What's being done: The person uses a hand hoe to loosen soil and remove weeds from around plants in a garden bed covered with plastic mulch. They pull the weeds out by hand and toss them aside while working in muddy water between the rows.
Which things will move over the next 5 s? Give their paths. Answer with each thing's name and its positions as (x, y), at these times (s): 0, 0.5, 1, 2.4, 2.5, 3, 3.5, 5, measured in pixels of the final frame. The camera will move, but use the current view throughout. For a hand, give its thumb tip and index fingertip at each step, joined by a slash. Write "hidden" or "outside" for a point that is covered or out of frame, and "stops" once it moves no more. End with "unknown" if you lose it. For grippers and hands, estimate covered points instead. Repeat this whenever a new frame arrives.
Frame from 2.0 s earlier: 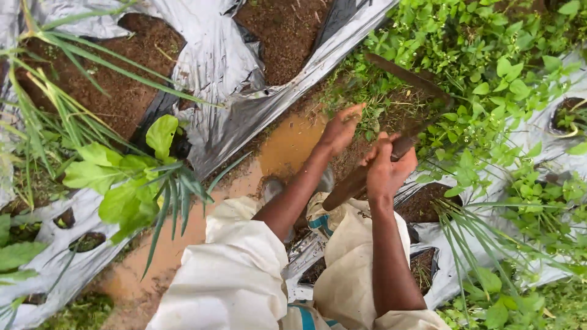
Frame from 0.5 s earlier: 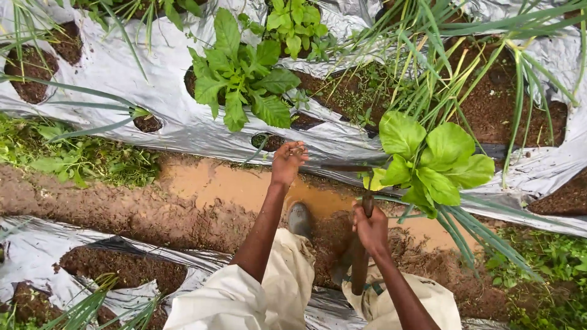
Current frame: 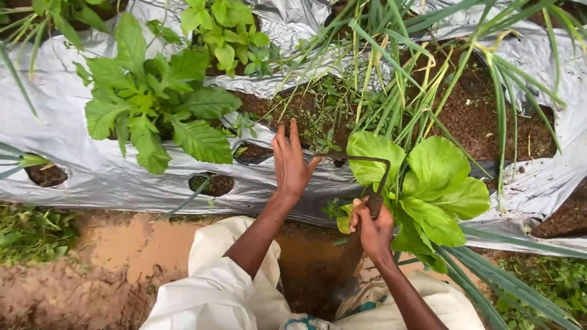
hand hoe with wooden handle: (373, 204) (360, 201) (355, 185) (355, 163) (354, 161) (361, 176) (341, 165) (389, 134)
bunch of small weeds: (319, 115) (310, 114) (292, 120) (284, 141) (286, 144) (287, 138) (287, 146) (334, 103)
left hand: (319, 156)/(291, 120) (299, 137)/(299, 113) (298, 127)/(298, 127) (298, 140)/(296, 135) (295, 141)/(293, 136) (281, 130)/(294, 117) (294, 147)/(298, 132) (333, 115)/(332, 93)
right hand: (356, 203)/(358, 216) (346, 201)/(348, 206) (344, 183)/(347, 186) (346, 158)/(350, 160) (346, 157)/(348, 159) (351, 173)/(353, 178) (330, 160)/(339, 165) (379, 128)/(382, 134)

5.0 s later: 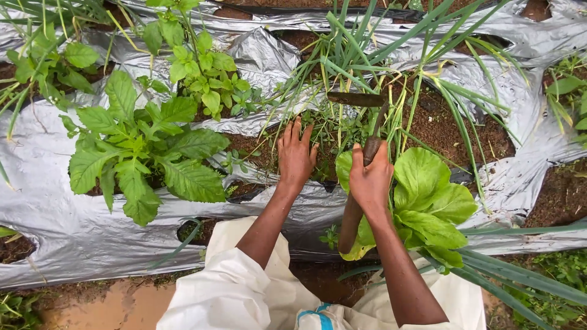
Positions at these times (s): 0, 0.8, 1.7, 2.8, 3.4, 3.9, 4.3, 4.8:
hand hoe with wooden handle: (371, 152) (350, 142) (363, 159) (352, 149) (374, 147) (362, 149) (359, 153) (369, 155)
bunch of small weeds: (316, 131) (310, 133) (322, 138) (313, 141) (336, 134) (327, 137) stops
left hand: (316, 145)/(311, 126) (300, 149)/(308, 138) (310, 146)/(323, 118) (306, 149)/(313, 145) (325, 139)/(325, 130) (317, 140)/(318, 135) (319, 134)/(314, 138) (316, 132)/(312, 138)
right hand: (361, 148)/(365, 154) (344, 143)/(345, 143) (352, 158)/(355, 161) (343, 146)/(346, 147) (361, 144)/(370, 147) (355, 149)/(359, 145) (352, 153)/(357, 148) (360, 153)/(359, 157)

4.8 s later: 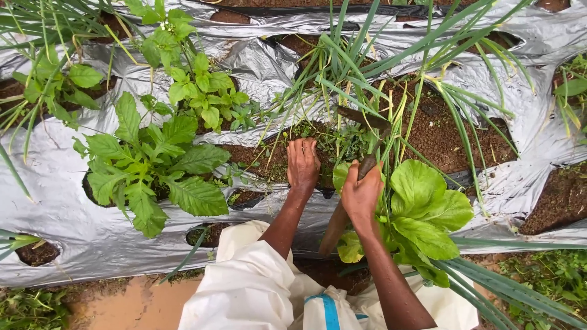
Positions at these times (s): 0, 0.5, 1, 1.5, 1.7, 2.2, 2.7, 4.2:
hand hoe with wooden handle: (365, 167) (355, 178) (355, 181) (401, 202) (403, 202) (388, 197) (358, 189) (383, 184)
bunch of small weeds: (326, 145) (323, 148) (305, 147) (338, 149) (339, 148) (325, 149) (317, 150) (330, 157)
left hand: (314, 142)/(310, 147) (308, 142)/(307, 142) (300, 146)/(299, 143) (330, 157)/(332, 132) (330, 155)/(333, 140) (320, 152)/(324, 144) (311, 153)/(316, 146) (327, 166)/(335, 149)
right hand: (356, 166)/(355, 168) (347, 176)/(349, 180) (346, 178)/(348, 183) (389, 194)/(388, 205) (393, 195)/(390, 205) (378, 192)/(376, 202) (351, 182)/(353, 187) (375, 179)/(371, 188)

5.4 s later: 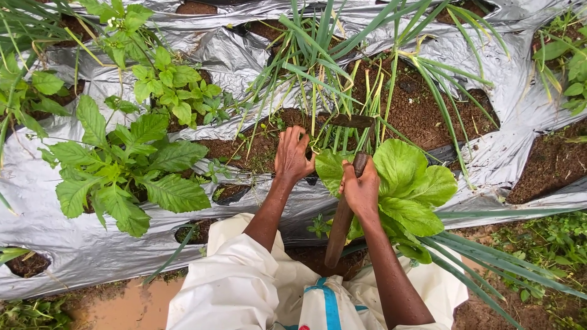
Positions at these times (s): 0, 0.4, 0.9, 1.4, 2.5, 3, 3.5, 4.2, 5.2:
hand hoe with wooden handle: (359, 167) (365, 173) (345, 170) (332, 146) (326, 153) (342, 156) (343, 166) (346, 167) (338, 171)
bunch of small weeds: (309, 147) (273, 126) (288, 137) (298, 147) (293, 155) (293, 141) (287, 142) (278, 149) (286, 152)
left hand: (310, 152)/(306, 145) (266, 128)/(266, 130) (276, 152)/(275, 123) (284, 156)/(279, 139) (282, 150)/(281, 133) (289, 147)/(275, 133) (284, 153)/(278, 140) (275, 152)/(270, 140) (287, 155)/(282, 145)
right hand: (349, 162)/(347, 169) (354, 170)/(351, 177) (335, 167)/(336, 172) (323, 145)/(324, 151) (317, 152)/(317, 159) (332, 156)/(328, 158) (331, 167)/(337, 162) (336, 168)/(335, 166) (327, 170)/(328, 175)

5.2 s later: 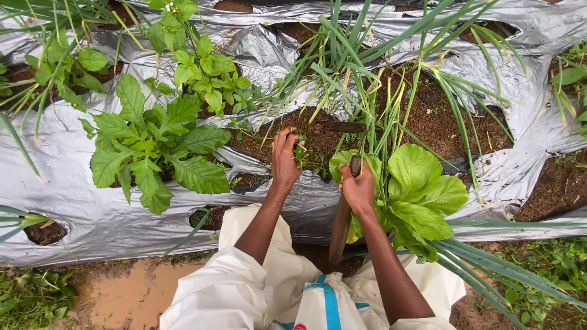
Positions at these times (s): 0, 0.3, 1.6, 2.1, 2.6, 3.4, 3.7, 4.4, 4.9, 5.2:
hand hoe with wooden handle: (355, 169) (356, 169) outside outside outside hidden hidden outside (354, 254) (296, 202)
bunch of small weeds: (300, 151) (301, 164) (308, 267) outside (534, 295) (547, 290) (547, 290) (547, 290) (547, 290) hidden
left hand: (305, 150)/(301, 140) (314, 173)/(299, 146) outside/(442, 269) outside outside outside outside outside (239, 312)/(236, 293) (234, 198)/(234, 186)
right hand: (345, 166)/(344, 171) (345, 168)/(345, 173) outside outside outside unknown

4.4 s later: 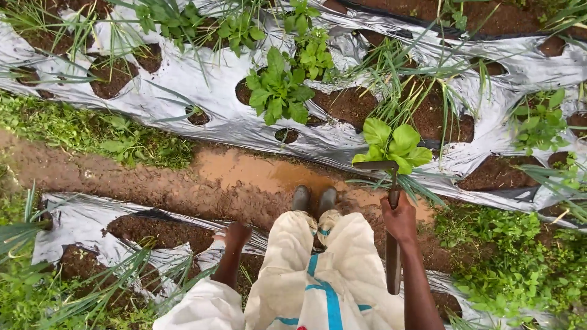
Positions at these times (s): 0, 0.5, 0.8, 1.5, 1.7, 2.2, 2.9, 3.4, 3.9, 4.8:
hand hoe with wooden handle: (393, 202) (353, 154) (336, 134) (308, 119) (306, 119) (304, 118) (300, 118) (303, 117) (297, 121) (307, 113)
large weed with serrated leaves: (278, 88) (278, 88) (278, 88) (256, 110) (260, 119) (263, 118) (262, 118) (262, 119) (262, 120) (260, 123)
left hand: (256, 226)/(246, 225) (301, 170)/(299, 165) (302, 126)/(303, 120) (275, 121)/(271, 112) (280, 124)/(273, 114) (277, 118)/(274, 114) (274, 121)/(272, 118) (274, 121)/(271, 119) (275, 122)/(272, 120) (268, 124)/(267, 121)
right hand: (382, 201)/(387, 204) (346, 155)/(351, 151) (329, 134)/(331, 132) (303, 120)/(304, 116) (301, 119)/(303, 115) (300, 118)/(303, 116) (296, 118)/(298, 119) (298, 114)/(301, 115) (292, 123)/(296, 123) (302, 112)/(304, 114)

